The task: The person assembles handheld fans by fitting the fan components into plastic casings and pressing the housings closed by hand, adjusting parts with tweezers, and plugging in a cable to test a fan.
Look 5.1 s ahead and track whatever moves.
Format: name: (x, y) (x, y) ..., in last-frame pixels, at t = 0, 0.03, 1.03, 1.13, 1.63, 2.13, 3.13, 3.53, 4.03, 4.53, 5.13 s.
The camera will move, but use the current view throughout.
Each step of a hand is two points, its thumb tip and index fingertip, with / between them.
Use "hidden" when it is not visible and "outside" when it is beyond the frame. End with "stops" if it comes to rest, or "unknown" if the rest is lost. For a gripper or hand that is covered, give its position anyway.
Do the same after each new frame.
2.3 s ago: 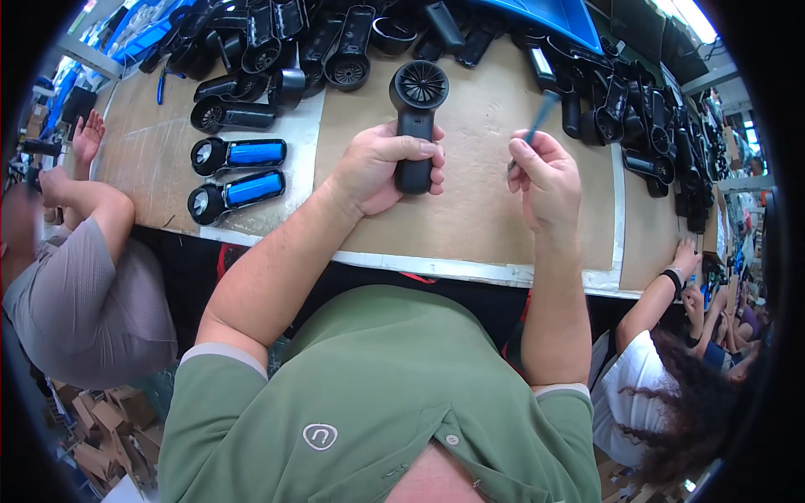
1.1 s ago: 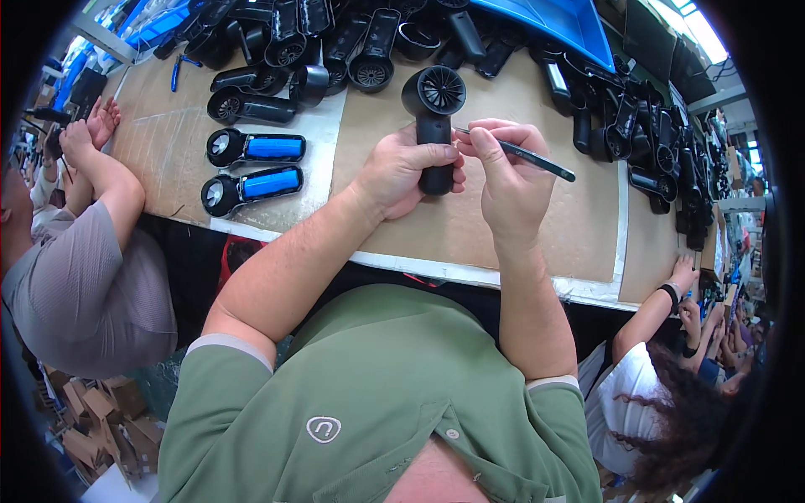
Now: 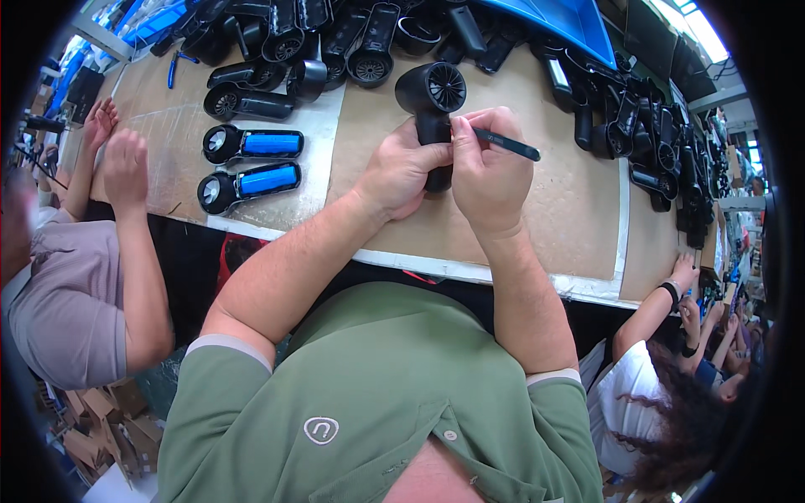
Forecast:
black handheld fan: (433, 123) (433, 123) (463, 127) (470, 130) (472, 126) (466, 168) (458, 172) (458, 145) (433, 166) (432, 161) (439, 164)
left hand: (453, 146)/(456, 130) (453, 146)/(456, 129) (466, 166)/(466, 144) (469, 168)/(469, 144) (467, 173)/(472, 146) (460, 106)/(482, 120) (454, 104)/(469, 121) (432, 97)/(444, 108) (433, 132)/(438, 132) (433, 134)/(440, 137) (436, 132)/(446, 118)
right hand: (459, 126)/(465, 130) (459, 126)/(465, 130) (501, 143)/(513, 122) (491, 135)/(509, 95) (458, 148)/(478, 83) (468, 163)/(472, 102) (447, 157)/(456, 109) (452, 179)/(466, 140) (438, 181)/(445, 152) (436, 180)/(447, 155) (455, 190)/(475, 176)

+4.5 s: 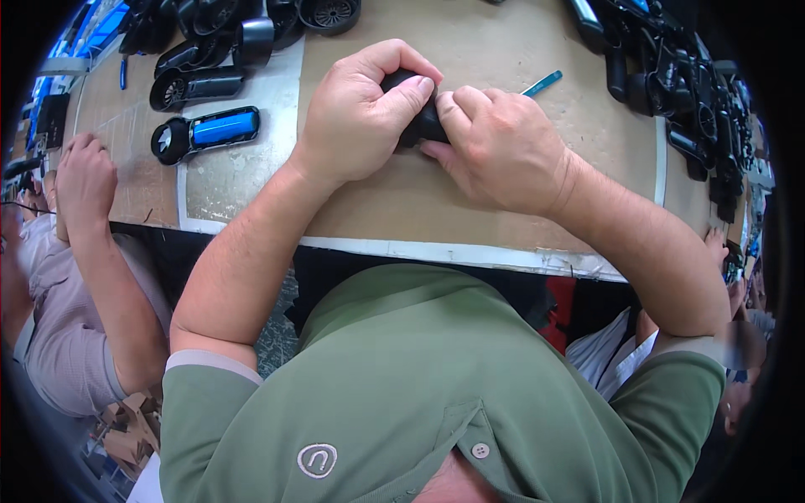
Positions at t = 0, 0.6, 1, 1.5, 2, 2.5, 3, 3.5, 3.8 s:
black handheld fan: (428, 118) (437, 121) (439, 134) (437, 130) (440, 118) (448, 135) (439, 132) stops
teal tweezers: (531, 91) (531, 91) (531, 91) (531, 91) (531, 91) (521, 101) (542, 151) (573, 129) (542, 144)
left hand: (425, 84)/(436, 87) (428, 82)/(440, 62) (409, 153)/(433, 86) (415, 151)/(437, 80) (416, 145)/(427, 73) (417, 149)/(431, 78) (411, 148)/(426, 72) (422, 153)/(426, 77) (418, 157)/(428, 83)
right hand: (435, 141)/(448, 108) (461, 150)/(486, 132) (463, 160)/(475, 139) (461, 167)/(476, 151) (463, 159)/(483, 149) (527, 100)/(523, 86) (547, 113)/(531, 101) (533, 124)/(530, 118) (482, 127)/(481, 124)

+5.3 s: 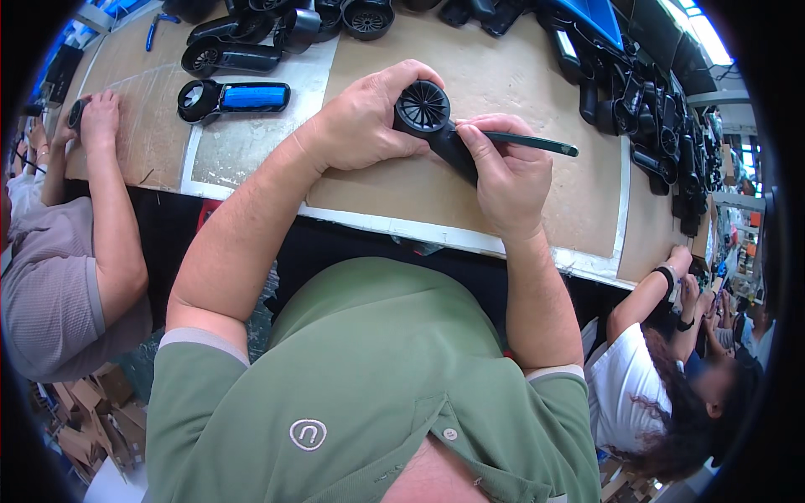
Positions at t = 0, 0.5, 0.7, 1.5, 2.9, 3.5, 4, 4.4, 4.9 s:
teal tweezers: (517, 138) (503, 163) (516, 136) (518, 131) (522, 121) (516, 129) (512, 124) (517, 112) (513, 115)
right hand: (465, 133)/(467, 129) (459, 135)/(461, 130) (467, 132)/(468, 129) (468, 130)/(468, 129) (469, 124)/(472, 128) (468, 127)/(467, 129) (462, 123)/(465, 123) (472, 115)/(476, 117) (459, 163)/(479, 129)

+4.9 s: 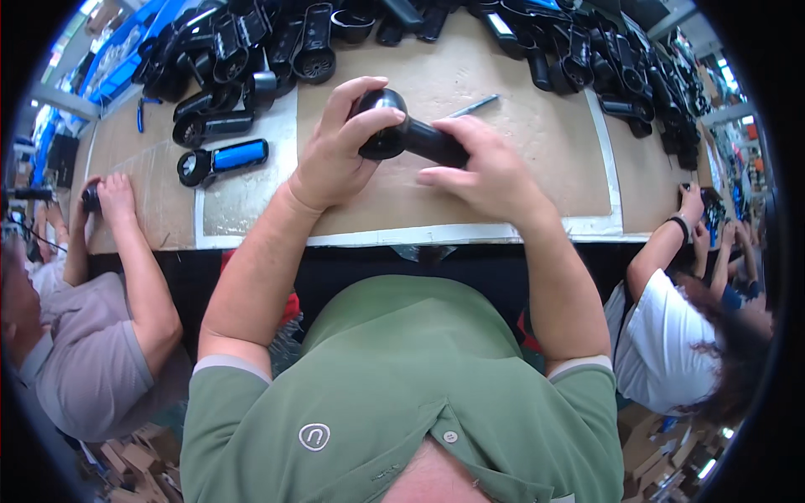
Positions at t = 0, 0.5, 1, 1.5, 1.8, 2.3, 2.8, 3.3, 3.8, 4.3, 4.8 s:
black handheld fan: (410, 135) (397, 137) (391, 130) (411, 127) (397, 123) (403, 131) (408, 80) (402, 66) (406, 63) stops
left hand: (389, 145)/(401, 110) (374, 110)/(382, 90) (343, 90)/(366, 89) (350, 75)/(386, 74) (352, 70)/(378, 69) (388, 79)/(399, 84) (362, 21)/(396, 30) (352, 12)/(385, 18) (380, 37)/(421, 54) (388, 38)/(428, 51) (376, 49)/(427, 55)
right hand: (428, 166)/(439, 130) (409, 164)/(409, 133) (411, 153)/(413, 116) (416, 153)/(409, 141) (412, 131)/(400, 149) (413, 143)/(406, 150) (422, 117)/(425, 74) (431, 71)/(411, 67) (436, 63)/(422, 71) outside outside

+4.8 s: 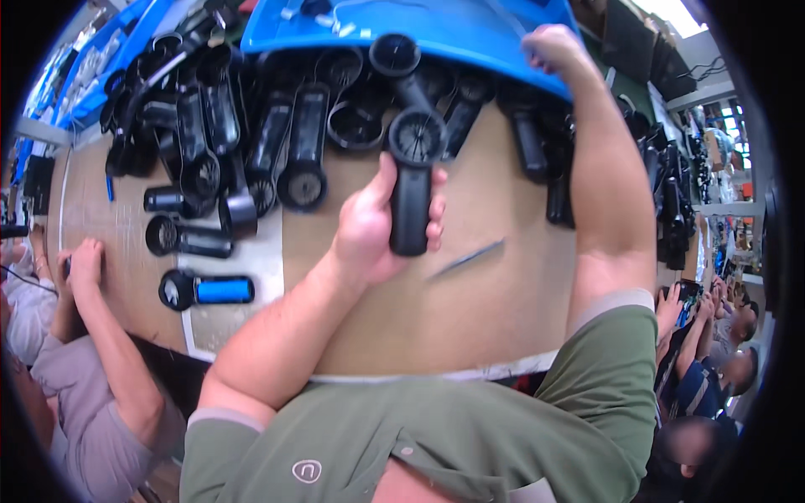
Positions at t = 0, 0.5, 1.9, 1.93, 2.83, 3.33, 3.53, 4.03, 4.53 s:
black handheld fan: (413, 177) (428, 187) (434, 195) (437, 199) (447, 182) (444, 183) (444, 183) (390, 155) (391, 154)
white charging cable: (493, 9) (526, 46) (509, 85) (503, 87) (478, 78) (484, 79) (483, 77) (509, 81) (499, 44)
left hand: (378, 155)/(437, 176) (396, 161)/(446, 190) (457, 231)/(450, 185) (457, 231)/(451, 185) (461, 218)/(454, 176) (458, 219)/(451, 175) (458, 216)/(449, 169) (425, 193)/(405, 157) (417, 187)/(390, 162)
right hand: (522, 48)/(525, 54) (459, 188)/(462, 182) (468, 194)/(456, 190) (467, 192)/(455, 188) (466, 173)/(452, 166) (467, 177)/(453, 170) (467, 173)/(456, 167) (535, 129)/(526, 143) (508, 92)/(499, 101)

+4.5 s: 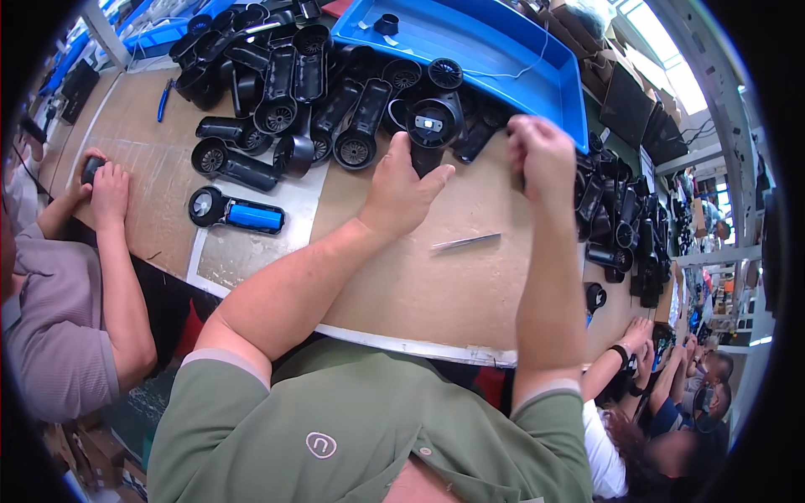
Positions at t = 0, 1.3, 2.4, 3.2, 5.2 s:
black handheld fan: (428, 145) (421, 140) (389, 95) (185, 66) hidden
teal tweezers: (467, 241) (467, 241) (467, 241) (472, 243) (606, 265)
left hand: (443, 174)/(425, 152) (418, 144)/(420, 140) (419, 127)/(396, 100) (197, 60)/(186, 75) unknown
right hand: (523, 116)/(515, 122) (482, 178)/(478, 186) (512, 171)/(503, 174) (476, 216)/(475, 206) unknown

